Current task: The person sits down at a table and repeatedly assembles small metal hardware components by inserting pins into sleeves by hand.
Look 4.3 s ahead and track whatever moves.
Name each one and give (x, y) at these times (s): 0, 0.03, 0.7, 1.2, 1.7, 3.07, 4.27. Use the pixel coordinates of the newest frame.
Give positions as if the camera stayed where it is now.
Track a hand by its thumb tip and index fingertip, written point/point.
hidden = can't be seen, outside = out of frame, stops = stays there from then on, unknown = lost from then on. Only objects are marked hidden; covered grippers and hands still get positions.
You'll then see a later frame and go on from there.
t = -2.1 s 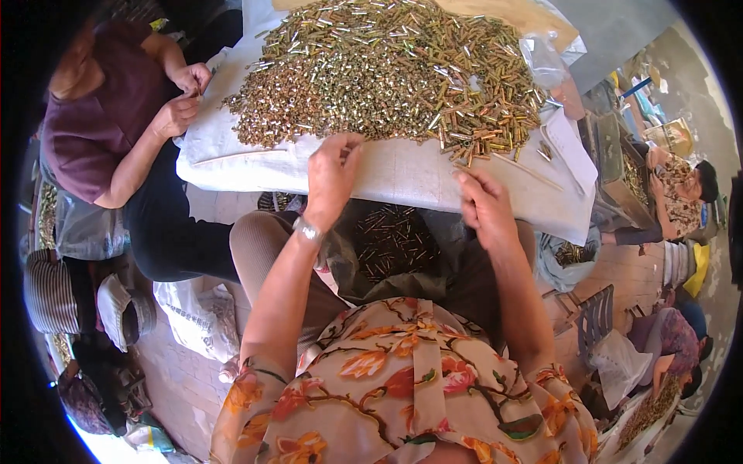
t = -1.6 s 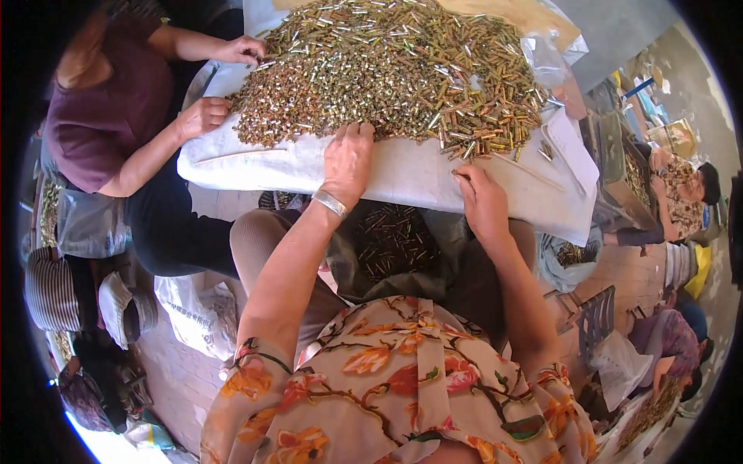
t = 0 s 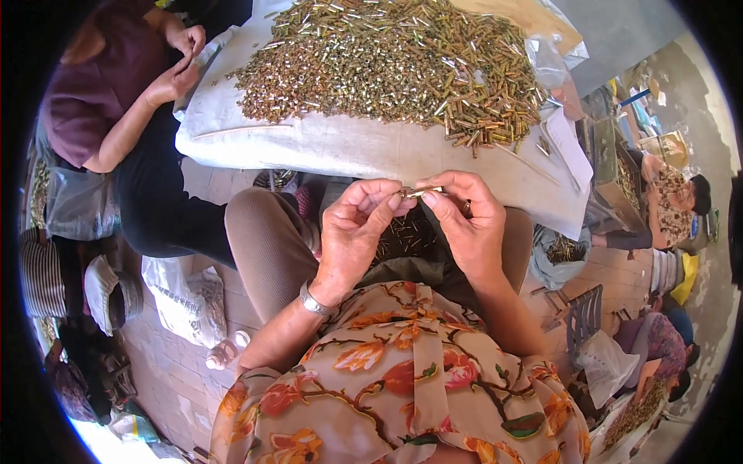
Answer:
brass-colored metal sleeve: (427, 190) (427, 191) (424, 213) hidden hidden hidden hidden
small metal insert pin: (405, 193) (405, 193) (417, 213) hidden hidden hidden hidden
brass-colored metal sleeve: hidden hidden hidden hidden (451, 133) (442, 157) (447, 161)
left hand: (394, 201)/(398, 186) (394, 201)/(398, 187) (401, 211)/(407, 200) (379, 161)/(379, 155) (362, 121)/(363, 113) (407, 108)/(408, 85) (385, 143)/(383, 136)
right hand: (430, 196)/(433, 181) (430, 196)/(434, 181) (436, 204)/(428, 199) (463, 171)/(455, 172) (468, 153)/(460, 142) (444, 164)/(443, 154) (444, 164)/(445, 155)

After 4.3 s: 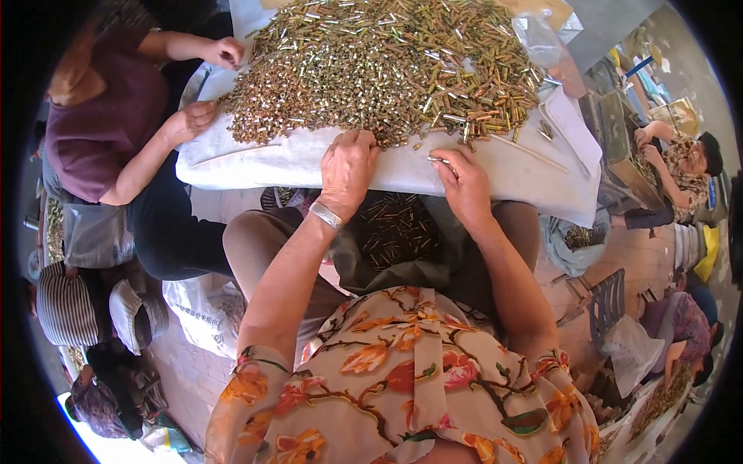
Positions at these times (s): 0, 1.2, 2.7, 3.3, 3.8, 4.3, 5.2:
brass-colored metal sleeve: (439, 160) (398, 221) hidden hidden hidden hidden hidden
brass-colored metal sleeve: hidden hidden (473, 155) (419, 202) (413, 199) (406, 214) hidden
small metal insert pin: hidden hidden hidden (401, 196) (400, 209) (392, 213) hidden
bunch of assembled metal sleeves: hidden hidden hidden hidden (440, 223) (448, 228) (460, 215)
left hand: (374, 150)/(370, 143) (383, 228)/(376, 210) (413, 153)/(415, 148) (396, 196)/(398, 187) (389, 218)/(394, 204) (388, 222)/(386, 203) (395, 188)/(397, 179)
right hand: (436, 163)/(436, 154) (412, 224)/(406, 210) (476, 160)/(484, 157) (420, 211)/(419, 196) (415, 203)/(418, 191) (417, 221)/(416, 207) (460, 179)/(453, 197)

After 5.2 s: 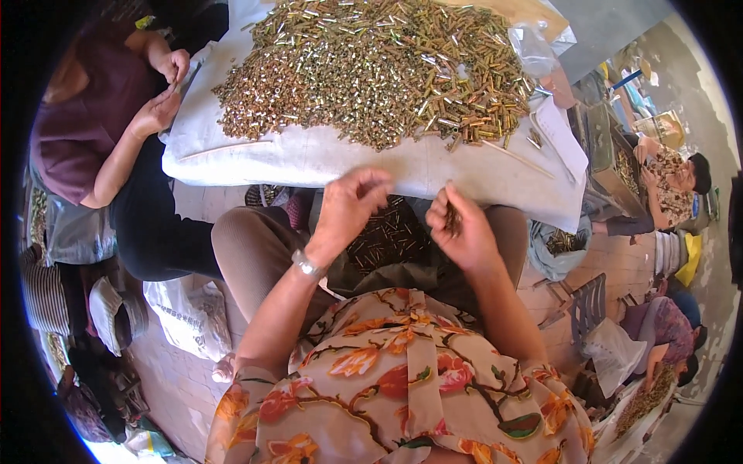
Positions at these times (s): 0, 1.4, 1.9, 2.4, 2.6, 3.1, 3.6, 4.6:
brass-colored metal sleeve: hidden hidden hidden hidden hidden hidden (429, 189) (410, 213)
bunch of assembled metal sleeves: (452, 218) hidden hidden (430, 256) (459, 207) hidden hidden (448, 230)
left hand: (387, 189)/(389, 181) (379, 230)/(371, 204) (379, 245)/(377, 223) (402, 247)/(409, 233) (383, 174)/(382, 162) (389, 151)/(387, 144) (388, 196)/(394, 187) (381, 226)/(384, 212)
right hand: (453, 182)/(444, 201) (409, 230)/(403, 215) (412, 239)/(404, 229) (424, 235)/(416, 244) (447, 174)/(443, 175) (454, 140)/(461, 136) (436, 188)/(435, 180) (418, 220)/(414, 201)

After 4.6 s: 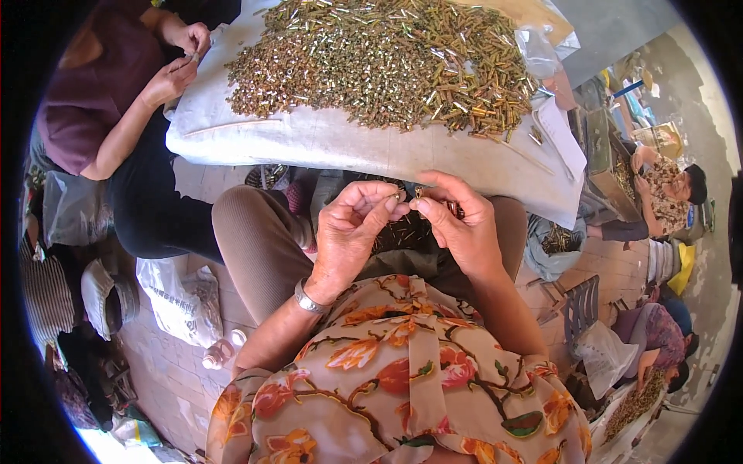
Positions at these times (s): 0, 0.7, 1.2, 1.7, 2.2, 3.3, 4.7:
brass-colored metal sleeve: (419, 193) (409, 205) (407, 211) (408, 214) (410, 215) (396, 217) hidden
small metal insert pin: (397, 197) (400, 205) (402, 211) (404, 214) (403, 214) hidden hidden
bunch of assembled metal sleeves: (455, 210) hidden hidden hidden hidden hidden (411, 214)
left hand: (390, 203)/(394, 191) (391, 214)/(396, 199) (392, 214)/(398, 203) (392, 217)/(399, 206) (394, 217)/(402, 207) (388, 216)/(400, 204) (382, 210)/(387, 196)
right hand: (427, 199)/(424, 181) (416, 211)/(415, 199) (415, 215)/(417, 202) (418, 218)/(420, 205) (419, 218)/(418, 207) (408, 215)/(400, 216) (441, 178)/(399, 189)

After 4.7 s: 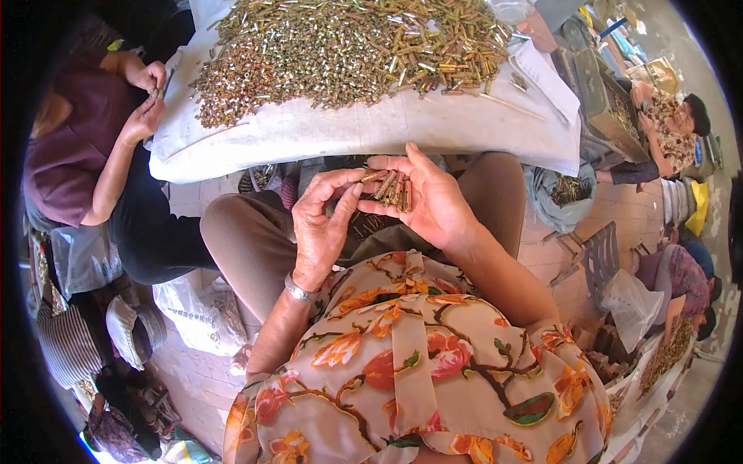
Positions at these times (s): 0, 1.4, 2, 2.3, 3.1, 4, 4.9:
brass-colored metal sleeve: hidden hidden (435, 114) (398, 157) (390, 172) (394, 199) hidden
small metal insert pin: hidden hidden hidden (370, 155) (381, 171) hidden hidden
left hand: (358, 190)/(360, 175) (360, 127)/(359, 114) (365, 128)/(365, 119) (361, 156)/(366, 145) (373, 182)/(371, 167) (378, 202)/(382, 195) (381, 103)/(378, 95)
right hand: (414, 144)/(373, 164) (452, 112)/(444, 102) (443, 123)/(442, 116) (411, 162)/(402, 150) (404, 180)/(395, 164) (407, 185)/(391, 193) (411, 93)/(411, 90)

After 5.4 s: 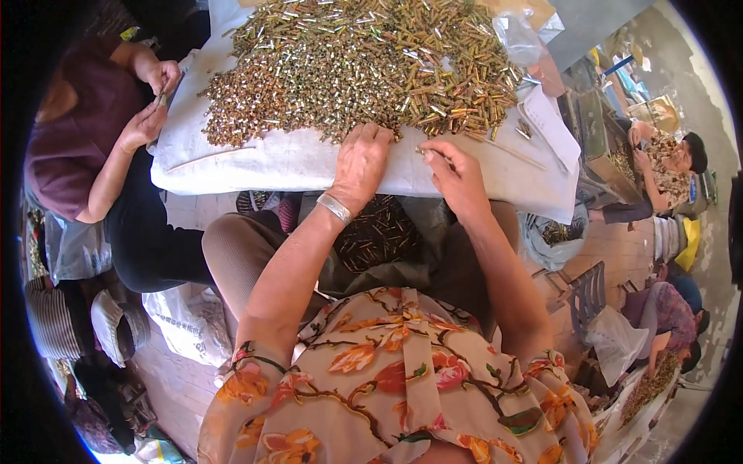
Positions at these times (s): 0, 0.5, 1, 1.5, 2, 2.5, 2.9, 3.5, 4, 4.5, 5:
brass-colored metal sleeve: (421, 151) (398, 204) (393, 213) (387, 253) (387, 234) hidden hidden hidden hidden hidden hidden
small metal insert pin: hidden (386, 203) (383, 212) (380, 255) hidden hidden hidden hidden hidden hidden hidden
brass-colored metal sleeve: hidden hidden hidden hidden hidden hidden (435, 139) (395, 202) (386, 215) (389, 253) hidden
left hand: (383, 146)/(388, 140) (378, 209)/(382, 196) (376, 218)/(375, 204) (374, 254)/(384, 238) (374, 237)/(379, 231) (332, 148)/(332, 136) (348, 165)/(350, 158) (363, 215)/(372, 205) (368, 221)/(372, 209) (374, 253)/(383, 244) (352, 150)/(347, 141)
right hand: (429, 154)/(427, 149) (412, 209)/(407, 198) (405, 218)/(397, 205) (403, 244)/(388, 243) (402, 235)/(388, 230) (433, 131)/(433, 132) (433, 141)/(434, 132) (400, 207)/(404, 195) (396, 218)/(393, 205) (398, 243)/(383, 243) (419, 122)/(425, 121)

